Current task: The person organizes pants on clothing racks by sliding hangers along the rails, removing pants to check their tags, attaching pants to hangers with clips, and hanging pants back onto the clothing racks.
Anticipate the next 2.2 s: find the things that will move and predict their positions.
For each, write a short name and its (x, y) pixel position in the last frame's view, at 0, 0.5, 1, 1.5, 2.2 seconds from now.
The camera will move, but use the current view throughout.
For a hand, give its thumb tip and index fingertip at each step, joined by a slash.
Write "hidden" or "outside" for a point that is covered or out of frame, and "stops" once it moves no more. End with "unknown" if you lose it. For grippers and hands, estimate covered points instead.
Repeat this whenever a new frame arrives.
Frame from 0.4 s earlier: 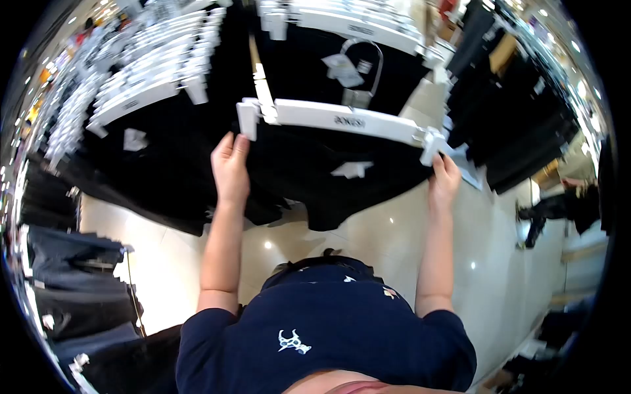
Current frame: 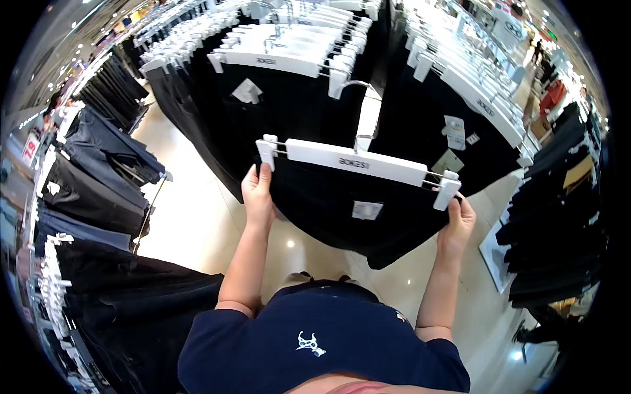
black pants on white clip hanger: (353, 205) (282, 145) (272, 125) (284, 124) (290, 104)
left hand: (264, 163)/(274, 164) (188, 82)/(200, 83) (204, 73)/(216, 77) (214, 73)/(204, 69) (266, 71)/(275, 51)
right hand: (450, 198)/(445, 187) (367, 86)/(359, 83) (343, 76)/(350, 67) (353, 42)/(353, 44) (302, 54)/(286, 44)

